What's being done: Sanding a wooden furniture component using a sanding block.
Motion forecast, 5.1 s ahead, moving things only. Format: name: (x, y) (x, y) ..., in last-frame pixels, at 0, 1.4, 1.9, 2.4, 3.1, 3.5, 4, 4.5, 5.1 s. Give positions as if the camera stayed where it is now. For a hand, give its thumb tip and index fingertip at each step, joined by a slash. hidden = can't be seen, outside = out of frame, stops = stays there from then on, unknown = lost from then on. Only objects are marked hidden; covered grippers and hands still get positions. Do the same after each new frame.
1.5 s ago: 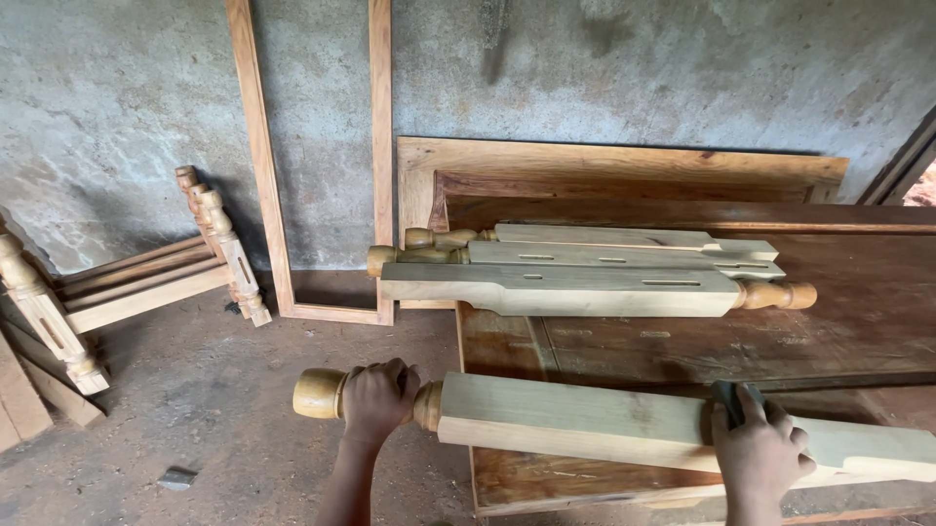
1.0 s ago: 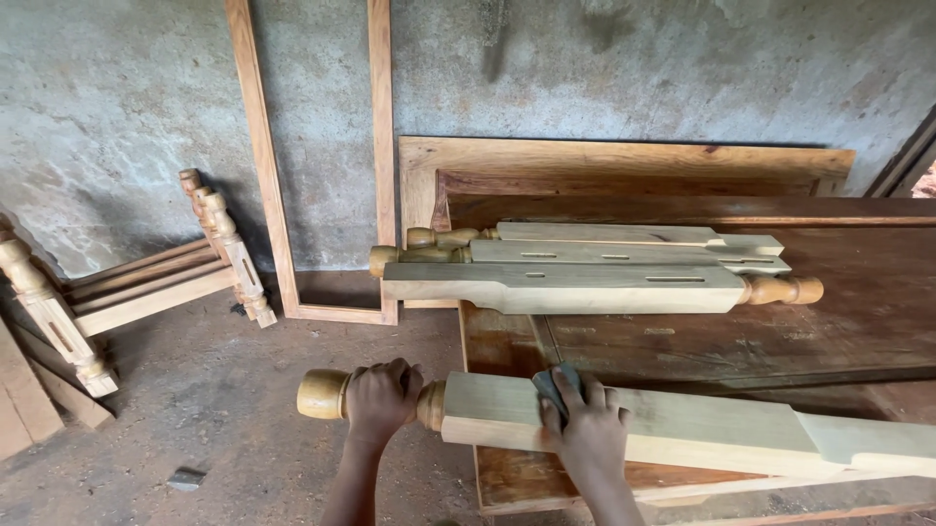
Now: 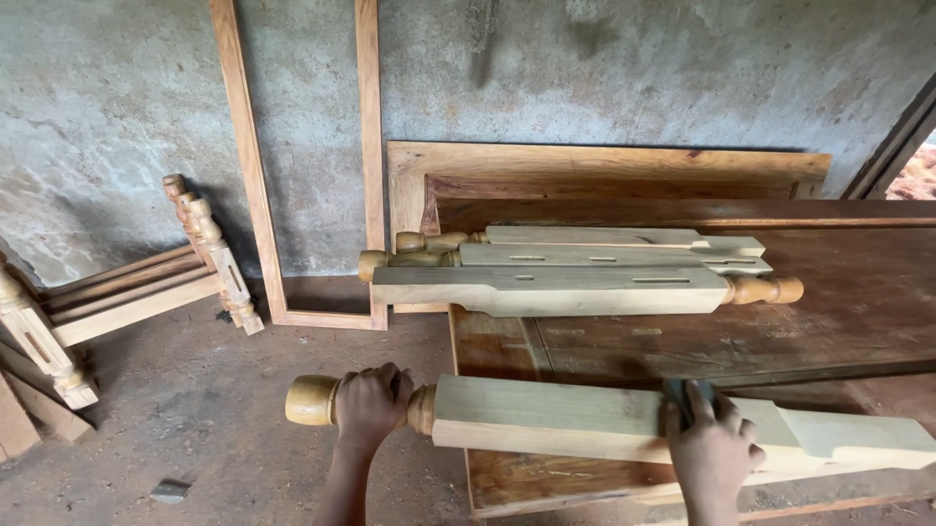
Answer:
dark grey sanding block: (687, 399) (758, 395) (578, 394) (720, 390) (562, 394) (728, 401) (602, 407) (648, 407) (619, 410)
right hand: (675, 403)/(696, 388) (735, 397)/(763, 387) (569, 403)/(578, 377) (700, 392)/(720, 377) (562, 409)/(567, 381) (713, 409)/(742, 403) (591, 419)/(611, 389) (646, 420)/(657, 402) (609, 425)/(628, 400)

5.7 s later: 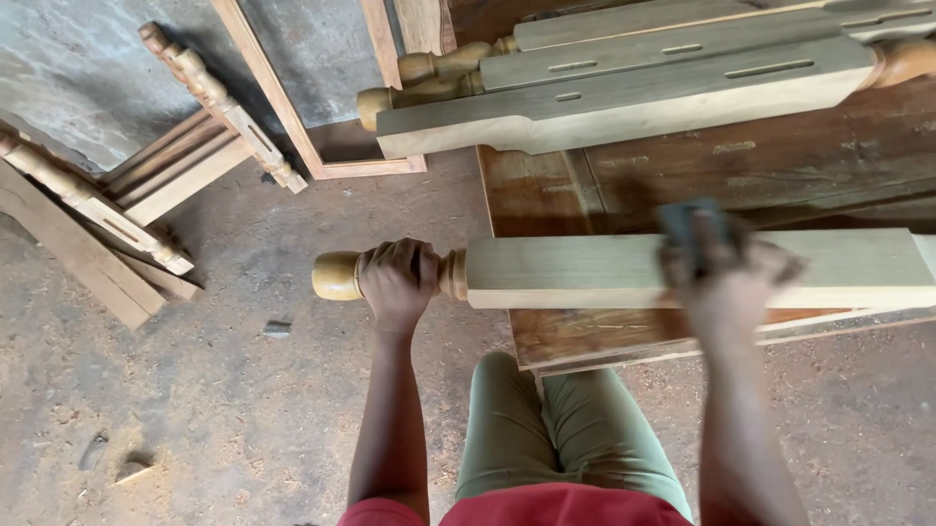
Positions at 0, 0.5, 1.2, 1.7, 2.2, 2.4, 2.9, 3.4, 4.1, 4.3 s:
dark grey sanding block: (695, 232) (726, 240) (558, 255) (681, 244) (729, 242) (915, 250) (674, 255) (917, 245) (682, 233) (834, 227)
right hand: (681, 247)/(701, 215) (709, 255)/(741, 226) (542, 281)/(556, 245) (668, 261)/(690, 231) (711, 260)/(739, 229) (891, 272)/(924, 260) (665, 274)/(688, 240) (894, 261)/(935, 246) (667, 254)/(690, 218) (810, 235)/(852, 214)

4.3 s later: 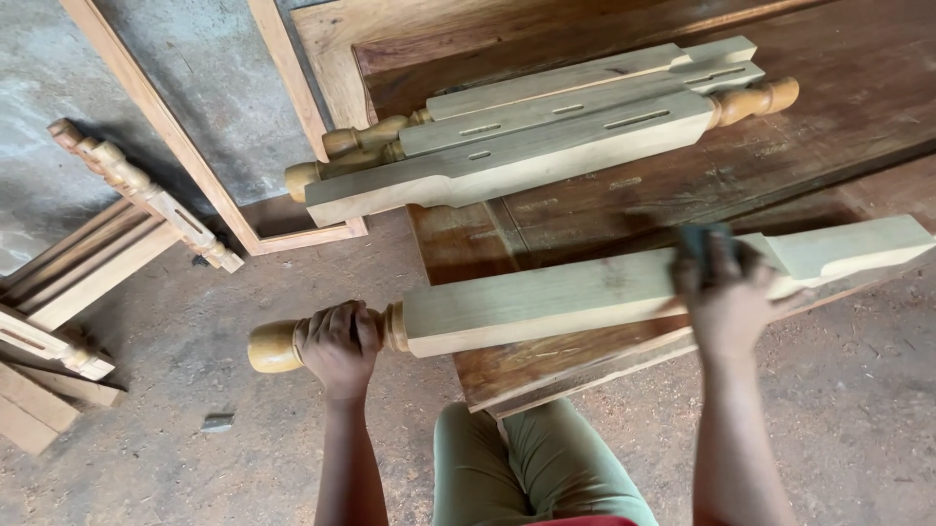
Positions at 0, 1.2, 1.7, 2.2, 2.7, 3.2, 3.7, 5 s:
pale wooden leg with turned end: (585, 294) (577, 297) (573, 297) (570, 298) (570, 299) (571, 284) (569, 270) (578, 249)
dark grey sanding block: (706, 248) (693, 250) (556, 271) (664, 250) (701, 241) (686, 208) (665, 190) (719, 195)
left hand: (356, 307)/(358, 306) (359, 308)/(360, 306) (356, 307)/(357, 305) (361, 309)/(359, 305) (362, 301)/(362, 312) (369, 279)/(357, 300) (368, 260)/(360, 281) (355, 257)/(357, 275)
right hand: (690, 257)/(717, 237) (677, 262)/(697, 236) (550, 292)/(557, 249) (648, 268)/(672, 231) (689, 258)/(714, 228) (685, 220)/(704, 193) (668, 196)/(685, 169) (696, 212)/(722, 195)

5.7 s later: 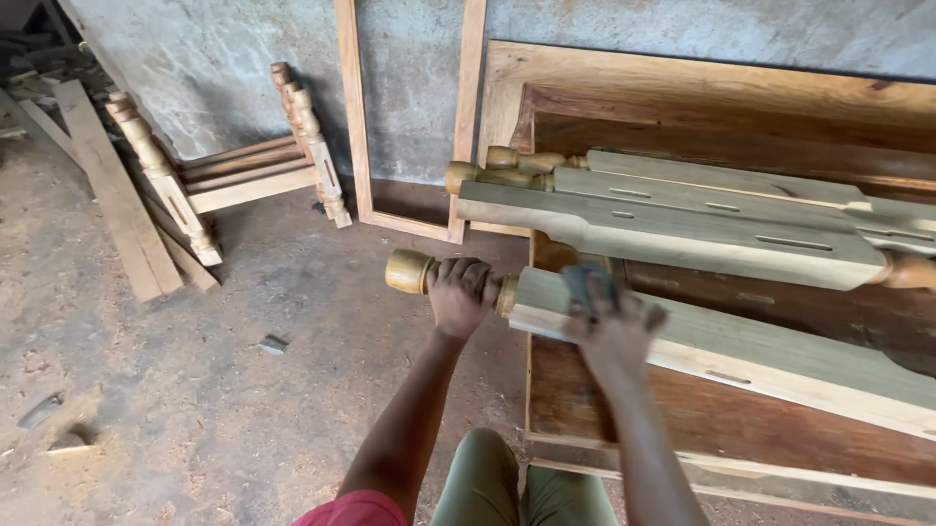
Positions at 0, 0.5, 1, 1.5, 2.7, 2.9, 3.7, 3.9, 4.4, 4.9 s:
pale wooden leg with turned end: (673, 340) (657, 331) (690, 343) (707, 349) (708, 342) (704, 342) stops
dark grey sanding block: (588, 285) (776, 318) (712, 313) (696, 311) (867, 340) outside (890, 346) (905, 350) (637, 306) (882, 360)
left hand: (494, 271)/(485, 270) (488, 321)/(496, 292) (512, 273)/(488, 295) (495, 264)/(474, 285) (487, 262)/(480, 273) stops
right hand: (577, 311)/(592, 268) (756, 339)/(781, 328) (682, 322)/(718, 300) (679, 327)/(695, 306) (846, 338)/(864, 340) (926, 366)/outside (865, 338)/(894, 336) (872, 336)/(901, 352) (622, 326)/(646, 297) (856, 367)/(899, 356)

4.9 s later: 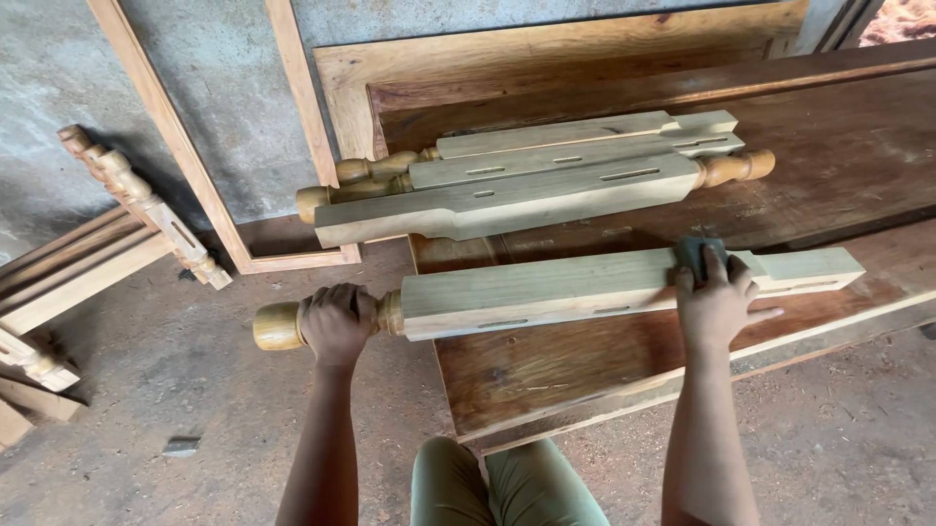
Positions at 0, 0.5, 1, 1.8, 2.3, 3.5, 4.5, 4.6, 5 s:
dark grey sanding block: (702, 259) (707, 265) (707, 263) (636, 259) (459, 271) (617, 250) (473, 286) (497, 280) (709, 249)
left hand: (354, 289)/(353, 295) (369, 286)/(374, 300) (381, 293)/(376, 294) (382, 297)/(376, 289) (388, 300)/(376, 289) (417, 314)/(379, 291) (417, 314)/(379, 292) (418, 314)/(379, 292) (427, 323)/(381, 291)
right hand: (687, 271)/(712, 251) (689, 281)/(715, 259) (688, 279)/(717, 259) (618, 271)/(644, 243) (456, 296)/(454, 263) (601, 264)/(622, 238) (466, 313)/(477, 275) (483, 306)/(493, 266) (694, 259)/(716, 245)

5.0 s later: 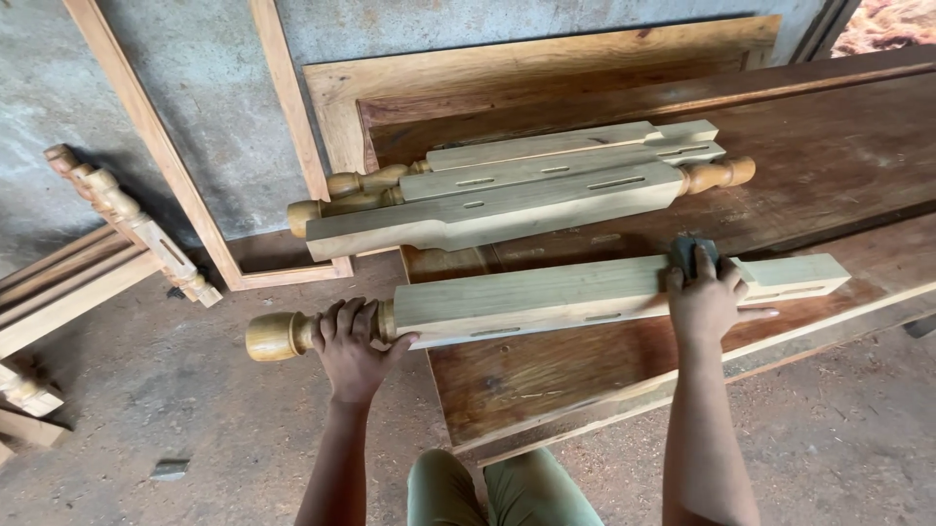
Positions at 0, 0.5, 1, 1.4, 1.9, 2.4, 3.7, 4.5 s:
dark grey sanding block: (693, 257) (470, 293) (601, 269) (662, 271) (465, 299) (636, 265) (729, 258) (719, 241)
right hand: (678, 267)/(699, 253) (458, 314)/(462, 276) (587, 287)/(604, 254) (647, 278)/(666, 265) (454, 328)/(469, 290) (623, 276)/(643, 256) (711, 256)/(730, 259) (706, 254)/(733, 231)

